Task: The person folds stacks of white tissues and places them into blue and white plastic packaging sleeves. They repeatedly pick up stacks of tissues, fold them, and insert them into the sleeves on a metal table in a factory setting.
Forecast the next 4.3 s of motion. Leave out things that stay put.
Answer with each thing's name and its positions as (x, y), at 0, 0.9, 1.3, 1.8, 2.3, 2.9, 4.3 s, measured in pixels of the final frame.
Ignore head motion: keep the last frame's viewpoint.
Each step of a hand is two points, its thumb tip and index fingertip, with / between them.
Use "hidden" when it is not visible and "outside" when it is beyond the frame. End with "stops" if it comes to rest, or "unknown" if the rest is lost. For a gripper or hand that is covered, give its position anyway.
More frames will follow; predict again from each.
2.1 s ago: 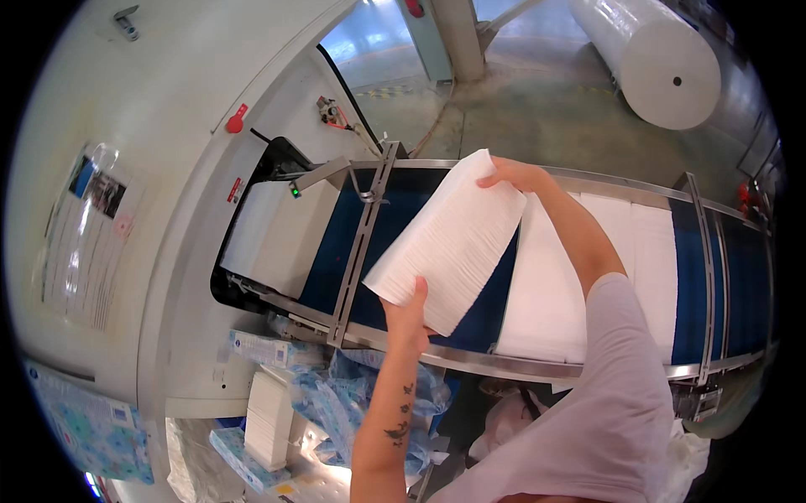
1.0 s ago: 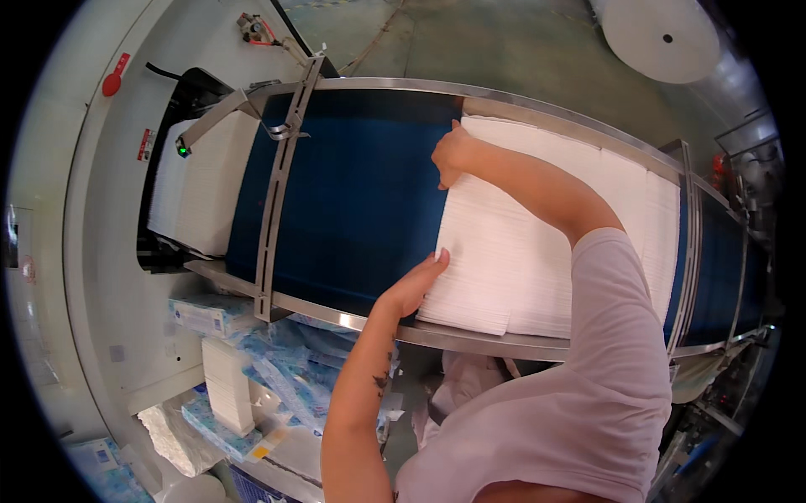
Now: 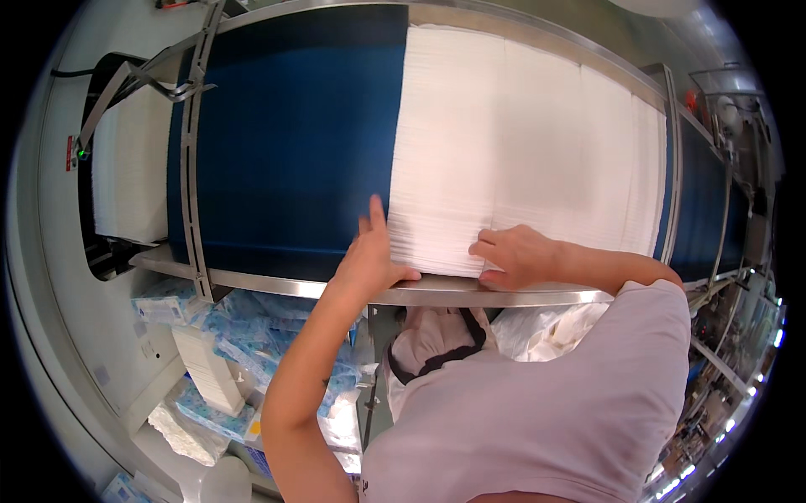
long white tissue stack: (445, 151) (437, 141) (432, 156) (434, 163) (438, 165) hidden (432, 178)
left hand: (413, 276)/(382, 207) (423, 255)/(472, 227) (411, 216)/(466, 199) (417, 202)/(460, 185) (421, 202)/(462, 185) unknown
right hand: (488, 274)/(484, 257) (490, 245)/(488, 242) (487, 256)/(486, 254) (477, 251)/(473, 246) (488, 249)/(472, 246) (478, 244)/(472, 244) (530, 286)/(523, 296)

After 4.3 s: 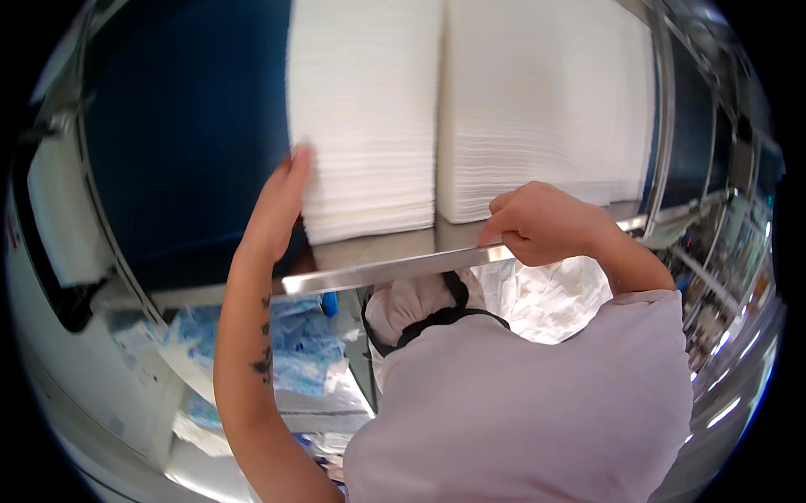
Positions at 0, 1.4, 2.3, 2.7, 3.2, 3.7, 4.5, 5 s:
long white tissue stack: (365, 113) outside stops
left hand: (304, 148)/(307, 161) (227, 389)/(184, 371) (309, 400)/(302, 406) (261, 406)/(265, 408) (248, 402)/(247, 405) (234, 392)/(237, 398) (221, 382)/(224, 379) (220, 380)/(223, 373)
right hand: (513, 236)/(504, 248) (559, 284)/(558, 280) (355, 388)/(342, 389) (352, 389)/(344, 387) (220, 368)/(216, 364) (159, 306)/(157, 285) (174, 339)/(169, 320) (184, 343)/(174, 326)

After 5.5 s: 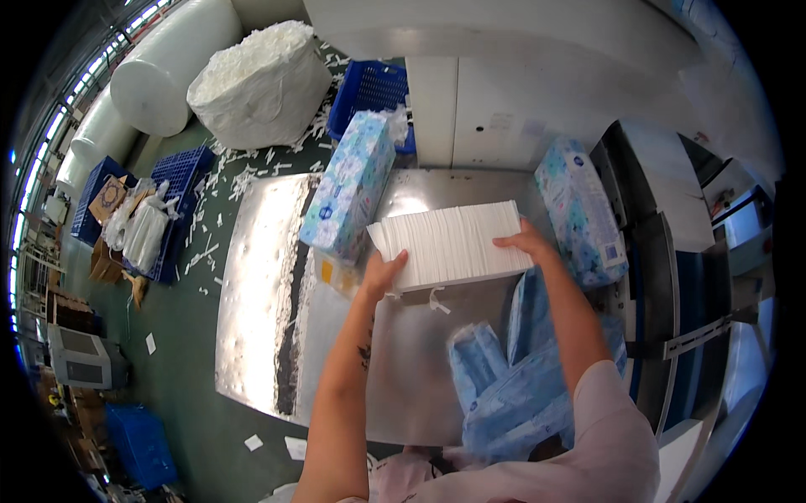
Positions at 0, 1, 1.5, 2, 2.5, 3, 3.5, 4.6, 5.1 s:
white tissue stack: (451, 245) (361, 405) (354, 407) (357, 404) (356, 401) (352, 400) (355, 398) hidden (317, 390)
left hand: (404, 253)/(397, 249) (318, 430)/(308, 408) (308, 427)/(303, 409) (319, 428)/(312, 403) (317, 401)/(307, 373) (355, 407)/(297, 372) (351, 404)/(298, 370) unknown
right hand: (494, 242)/(501, 222) (429, 418)/(439, 393) (429, 417)/(438, 392) (425, 421)/(434, 388) (403, 406)/(437, 375) (368, 409)/(418, 375) (376, 409)/(420, 373) (389, 402)/(427, 360) (440, 410)/(502, 372)

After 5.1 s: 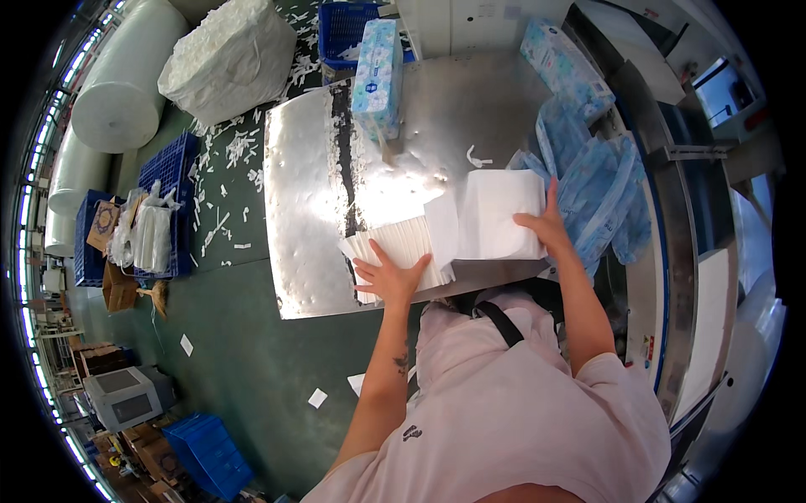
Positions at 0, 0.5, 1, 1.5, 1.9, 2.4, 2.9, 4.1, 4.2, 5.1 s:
short white tissue stack: (501, 216) (581, 233) (516, 242) (511, 270) (590, 271) (660, 279) (645, 242) (596, 158) (595, 156) (616, 145)
blue and white plastic sleeve: (601, 195) (601, 195) (601, 195) (601, 195) (601, 195) (573, 190) (489, 167) (497, 138) stops
blue and white plastic sleeve: (526, 163) (526, 163) (526, 163) (526, 163) (526, 163) (526, 163) (548, 255) (523, 255) stops
blue and white plastic sleeve: (633, 226) (633, 226) (633, 226) (633, 226) (633, 226) (628, 200) (546, 185) (541, 145) stops
thin dark knife: hidden hidden hidden hidden hidden hidden (622, 177) (594, 212) stops
left hand: (428, 260)/(368, 244) (467, 239)/(471, 233) (425, 221)/(454, 225) (442, 238)/(445, 233) (521, 223)/(507, 208) (621, 209)/(628, 188) (530, 189)/(535, 181) (567, 192)/(565, 192) (565, 179)/(561, 181) (603, 145)/(606, 151)
right hand: (519, 219)/(553, 178) (555, 245)/(536, 213) (526, 250)/(514, 216) (518, 271)/(512, 234) (589, 260)/(592, 219) (667, 268)/(673, 251) (652, 234)/(657, 215) (608, 156)/(603, 143) (607, 155)/(602, 142) (634, 166)/(642, 159)

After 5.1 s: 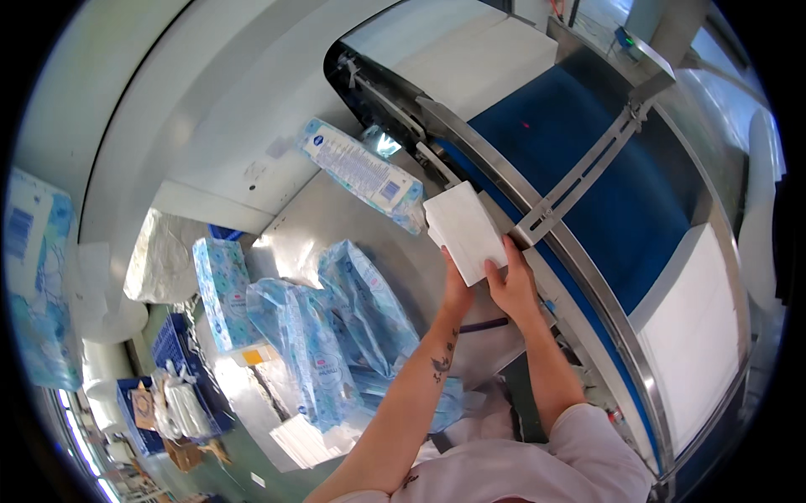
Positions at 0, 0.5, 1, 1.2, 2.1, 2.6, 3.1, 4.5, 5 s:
white tissue stack: (306, 440) (306, 440) (306, 440) (306, 440) (306, 440) (326, 423) (322, 427) stops
blue and white plastic sleeve: (409, 400) (409, 400) (409, 400) (409, 400) (416, 340) (356, 290) (347, 261) stops
single white tissue sheet: hidden hidden hidden hidden hidden (327, 411) (360, 391) stops
left hand: (443, 250)/(464, 235) (422, 246)/(440, 231) (437, 240)/(462, 220) (434, 264)/(422, 257) (240, 406)/(224, 402) (287, 434)/(294, 428) (301, 435)/(304, 428) (314, 434)/(311, 424) (311, 433)/(310, 424)
right hand: (489, 264)/(505, 236) (463, 222)/(474, 189) (466, 217)/(465, 188) (475, 281)/(466, 269) (424, 372)/(417, 358) (297, 300)/(287, 288) (370, 381)/(370, 363) (349, 399)/(364, 395) (335, 415)/(348, 397)

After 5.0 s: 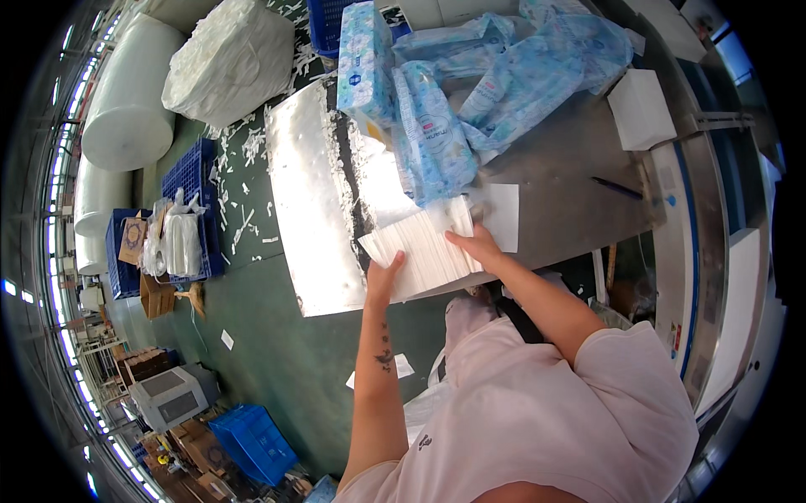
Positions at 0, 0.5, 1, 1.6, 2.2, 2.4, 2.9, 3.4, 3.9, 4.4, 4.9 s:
white tissue stack: (422, 249) (399, 274) (409, 269) (480, 252) (607, 122) (606, 113) (618, 107) stops
blue and white plastic sleeve: (431, 136) (431, 136) (431, 136) (431, 136) (431, 136) (431, 136) (431, 136) (431, 136) (439, 126) (439, 72) (439, 72)
blue and white plastic sleeve: (542, 82) (542, 82) (542, 82) (542, 82) (542, 82) (542, 82) (542, 82) (550, 55) (536, 22) (522, 34) (522, 34)
single white tissue sheet: (500, 216) (500, 216) (500, 216) (500, 216) (500, 216) (500, 216) (500, 216) (500, 216) (500, 216) (505, 236) (595, 392)
left hand: (403, 253)/(395, 246) (407, 306)/(386, 288) (413, 303)/(405, 290) (470, 274)/(457, 236) (577, 111)/(599, 121) (585, 116)/(589, 122) (588, 136)/(576, 119) (507, 106)/(473, 75) (435, 142)/(433, 118) (363, 118)/(336, 90) (363, 79)/(343, 59)
right hand: (447, 236)/(459, 224) (444, 287)/(439, 239) (451, 282)/(443, 230) (541, 280)/(584, 204) (612, 152)/(625, 122) (613, 144)/(625, 116) (616, 142)/(628, 113) (557, 84)/(574, 95) (539, 1)/outside (514, 246)/(511, 234) (584, 400)/(590, 394)

